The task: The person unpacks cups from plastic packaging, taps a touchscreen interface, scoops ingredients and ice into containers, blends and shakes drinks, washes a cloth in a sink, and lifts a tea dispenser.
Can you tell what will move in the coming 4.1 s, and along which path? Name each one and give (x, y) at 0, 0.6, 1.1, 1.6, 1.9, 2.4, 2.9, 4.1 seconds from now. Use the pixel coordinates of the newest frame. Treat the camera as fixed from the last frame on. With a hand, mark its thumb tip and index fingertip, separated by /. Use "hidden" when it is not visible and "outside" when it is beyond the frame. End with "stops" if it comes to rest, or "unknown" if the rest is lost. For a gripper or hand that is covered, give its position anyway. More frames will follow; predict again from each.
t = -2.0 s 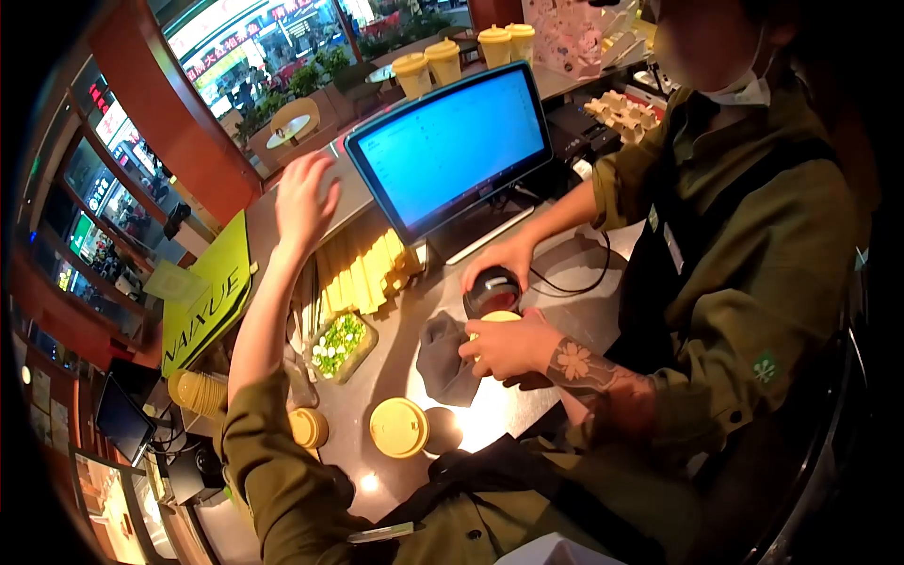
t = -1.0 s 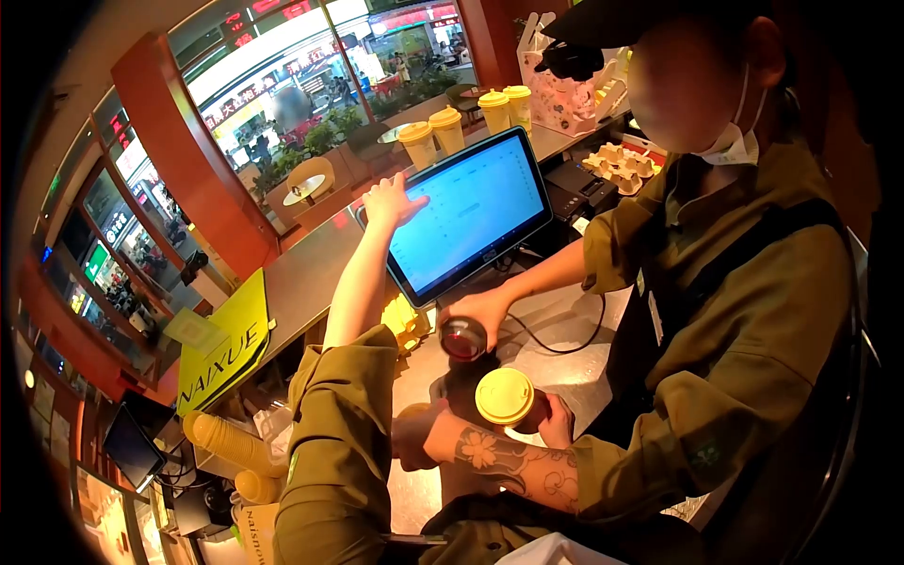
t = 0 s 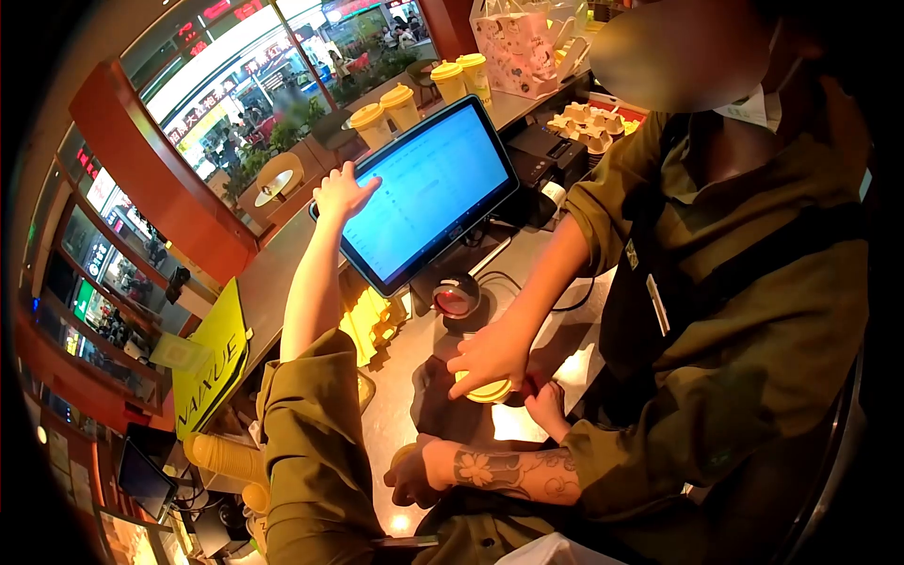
left hand: (376, 181)/(348, 168) (418, 168)/(383, 142) (348, 173)/(335, 181) (304, 284)/(292, 258) (263, 414)/(259, 401) (521, 491)/(527, 464) (617, 560)/(627, 557) unknown
right hand: (526, 384)/(529, 377) (529, 381)/(529, 377) (528, 382)/(528, 377) (522, 386)/(524, 379) (523, 386)/(527, 378) (567, 486)/(574, 473) (628, 560)/(628, 558) unknown

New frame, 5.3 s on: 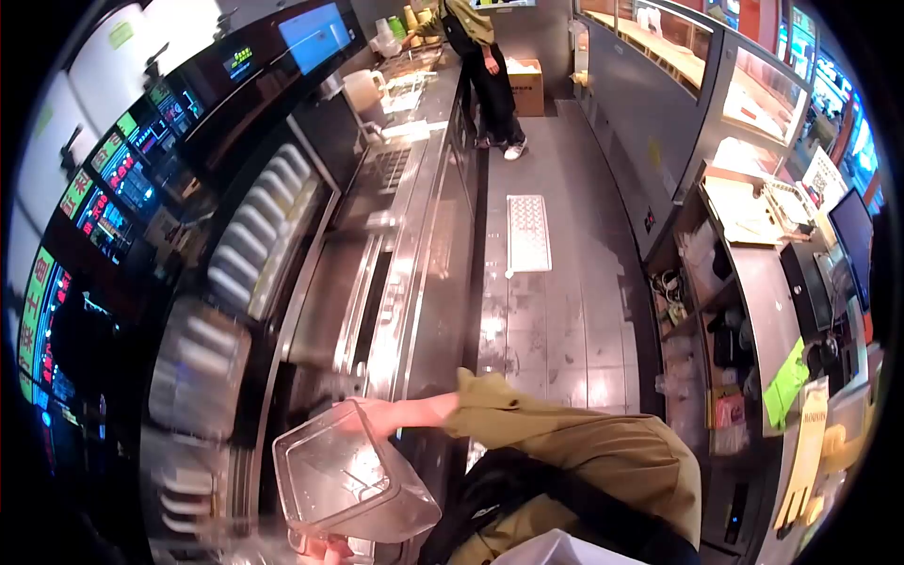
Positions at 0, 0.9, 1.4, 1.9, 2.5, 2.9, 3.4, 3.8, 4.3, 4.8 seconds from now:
clear square blender jar: (353, 480) (451, 69) (439, 58) stops
steel fridge door: hidden (460, 209) (460, 209) (460, 209) (467, 86) (480, 78) (504, 89) (505, 100) (498, 89) (484, 85)
clear tub of green paste: hidden hidden hidden hidden hidden hidden hidden (431, 135) (482, 87) (476, 79)
clear rectangular tub lid: hidden hidden hidden hidden hidden hidden hidden (435, 125) (480, 76) (472, 63)
left hand: (338, 521)/(333, 516) (448, 81)/(448, 82) (444, 63)/(439, 62) (462, 75)/(454, 75) (477, 77)/(474, 78) (475, 72)/(474, 71) (454, 108)/(456, 109) (433, 129)/(436, 128) (485, 80)/(486, 80) (475, 65)/(475, 65)
right hand: (362, 436)/(345, 427) (587, 194)/(590, 199) (503, 95)/(504, 98) (463, 74)/(460, 82) (460, 77)/(459, 84) (478, 78)/(479, 82) (499, 86)/(499, 89) (503, 87)/(502, 95) (501, 88)/(498, 92) (487, 80)/(485, 86)

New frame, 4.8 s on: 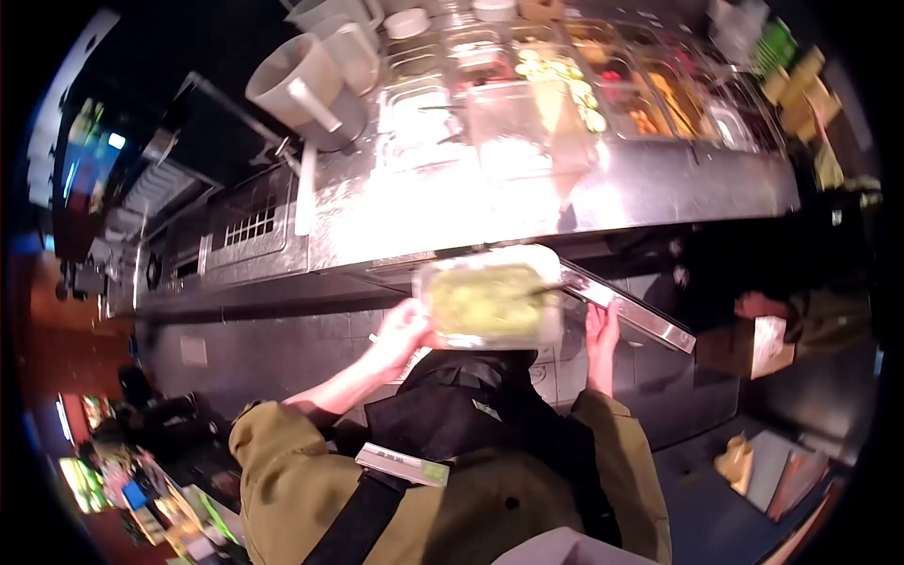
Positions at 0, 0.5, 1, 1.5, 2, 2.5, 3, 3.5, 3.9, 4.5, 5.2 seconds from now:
steel fridge door: (600, 297) (439, 246) hidden hidden hidden hidden hidden hidden hidden hidden hidden
clear tub of green paste: (489, 301) (377, 209) (373, 202) stops
clear rectangular tub lid: (489, 295) (374, 203) (369, 198) (292, 174) (305, 212) (297, 209) (295, 191) (327, 179) (333, 172) (351, 178) (372, 196)
long dark measuring spoon: (540, 291) (405, 183) (405, 187) (377, 201) (353, 210) (400, 209) (521, 130) (502, 143) (546, 134) (391, 181) (403, 178)
left hand: (431, 319)/(431, 316) (330, 220)/(325, 210) (353, 234)/(369, 168) (266, 183)/(282, 149) (267, 215)/(314, 196) (263, 209)/(292, 181) (273, 202)/(287, 160) (312, 206)/(307, 147) (317, 202)/(312, 141) (324, 209)/(327, 143) (336, 202)/(319, 184)
right hand: (614, 304)/(604, 298) (437, 243)/(437, 237) (406, 174)/(411, 171) (384, 190)/(387, 190) (349, 202)/(348, 206) (427, 203)/(417, 205) (553, 149)/(554, 147) (497, 127)/(508, 132) (573, 110)/(570, 129) (391, 161)/(393, 176) (498, 200)/(507, 208)

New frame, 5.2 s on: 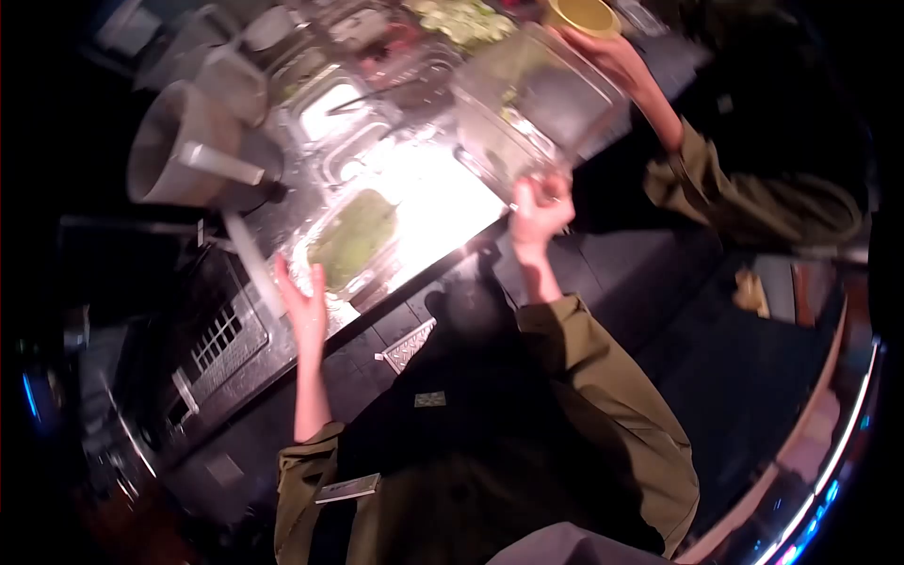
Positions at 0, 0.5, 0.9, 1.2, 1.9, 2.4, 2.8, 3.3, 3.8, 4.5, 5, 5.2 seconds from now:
clear square blender jar: (534, 113) (563, 230) (308, 391) (240, 420) (176, 355) (158, 307) stops
clear plastic shaker cup: hidden hidden hidden hidden (125, 465) (125, 465) (125, 465) (125, 465) (135, 458) (146, 486) (148, 478) (153, 476)
clear domed shaker lid: hidden hidden hidden hidden (115, 464) (115, 464) (115, 464) (115, 464) (120, 444) (133, 416) stops
steel sliding ice bin lid: hidden hidden hidden hidden (168, 397) (168, 397) (168, 397) hidden hidden (179, 371) (166, 348) (166, 348)
left hand: (315, 266)/(278, 256) (301, 308)/(294, 304) (388, 468)/(392, 444) (245, 459)/(249, 446) (172, 399)/(179, 404) (149, 361)/(156, 350) (178, 476)/(183, 473) (167, 494)/(169, 487) (139, 461)/(135, 448) (160, 489)/(161, 478) (169, 486)/(172, 483) (173, 484)/(178, 482)
right hand: (520, 179)/(533, 184) (617, 308)/(630, 295) (394, 431)/(399, 417) (246, 479)/(242, 468) (142, 407)/(145, 406) (140, 382)/(135, 376) (158, 472)/(152, 465) (119, 472)/(114, 461) (118, 445)/(115, 437) (178, 399)/(162, 385) (189, 393)/(190, 390) (168, 401)/(170, 394)

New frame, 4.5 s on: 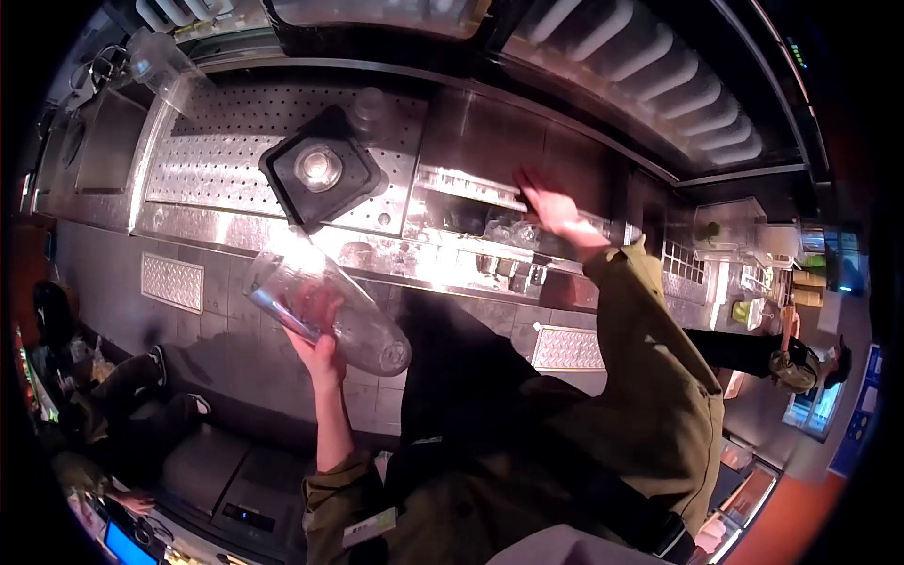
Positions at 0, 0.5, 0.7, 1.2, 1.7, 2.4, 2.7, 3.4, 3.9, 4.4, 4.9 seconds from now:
clear plastic shaker cup: (328, 311) (380, 294) (381, 297) (421, 273) (501, 248) (462, 296) (672, 360) (780, 406) (810, 341) (820, 296) (817, 274)
steel sliding ice bin lid: (501, 177) (515, 138) (515, 138) (515, 138) (515, 138) (515, 138) (515, 138) hidden hidden hidden hidden
metal ice scoop: hidden hidden (485, 207) (463, 218) (562, 195) hidden hidden hidden hidden hidden hidden
metal tongs: hidden hidden hidden hidden hidden hidden hidden hidden (782, 304) (792, 295) (792, 267)
left hand: (328, 338)/(280, 290) (414, 353)/(330, 329) (414, 351)/(336, 332) (438, 347)/(365, 307) (459, 278)/(466, 199) (434, 340)/(373, 269) (620, 386)/(620, 292) (764, 413)/(788, 374) (815, 352)/(822, 308) (828, 312)/(836, 279) (819, 280)/(823, 252)
right hand: (526, 217)/(522, 174) (448, 203)/(452, 199) (513, 201)/(522, 198) (514, 222)/(517, 219) (599, 185)/(598, 190) (484, 200)/(485, 201) (650, 315)/(636, 302) (746, 410)/(761, 397) (765, 303)/(765, 303) (787, 280)/(786, 279) (784, 262)/(784, 258)

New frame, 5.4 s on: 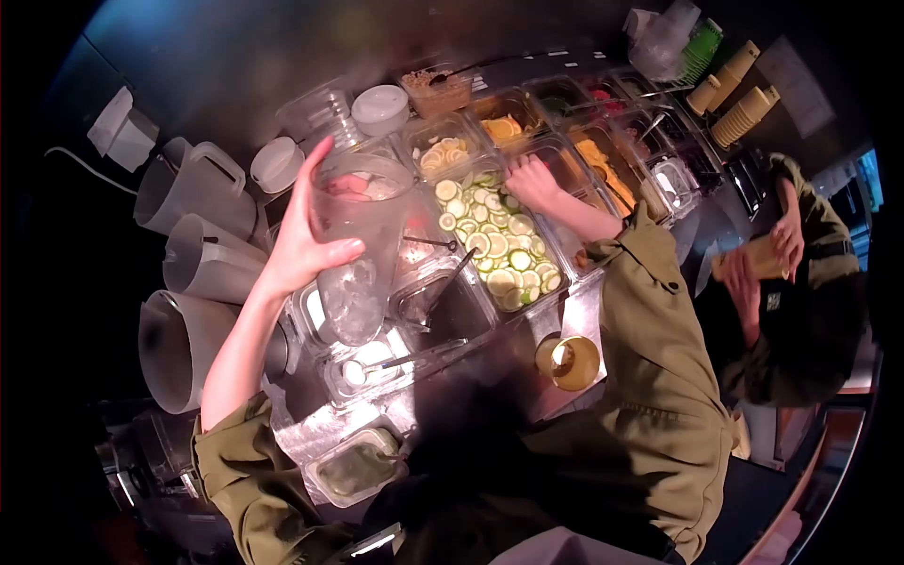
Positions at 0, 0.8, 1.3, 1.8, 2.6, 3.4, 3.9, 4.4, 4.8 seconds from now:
clear plastic shaker cup: (359, 247) (422, 218) (353, 224) (391, 216) (363, 238) (227, 495) (217, 556) (241, 521) (224, 532)
metal tongs: (497, 185) (464, 137) (482, 182) (444, 126) (439, 138) (499, 273) hidden hidden hidden
lime slices: (484, 186) (447, 189) (356, 242) (386, 250) hidden (254, 460) (239, 549) (247, 523) (230, 531)
long translucent white muddler: (263, 442) (263, 442) (263, 442) (263, 442) (263, 442) (263, 442) (263, 442) (211, 513) outside
left hand: (365, 248)/(334, 142) (436, 207)/(396, 105) (365, 211)/(328, 126) (412, 214)/(369, 120) (396, 230)/(351, 137) (206, 550)/(105, 483) outside/(184, 554) (265, 536)/(214, 506) (250, 554)/(187, 511)
right hand: (517, 184)/(518, 181) (507, 127)/(498, 107) (495, 177)/(497, 177) (491, 111)/(481, 93) (493, 147)/(490, 124) (619, 299)/(631, 279) (291, 544)/(273, 532) (203, 528)/(190, 522) outside

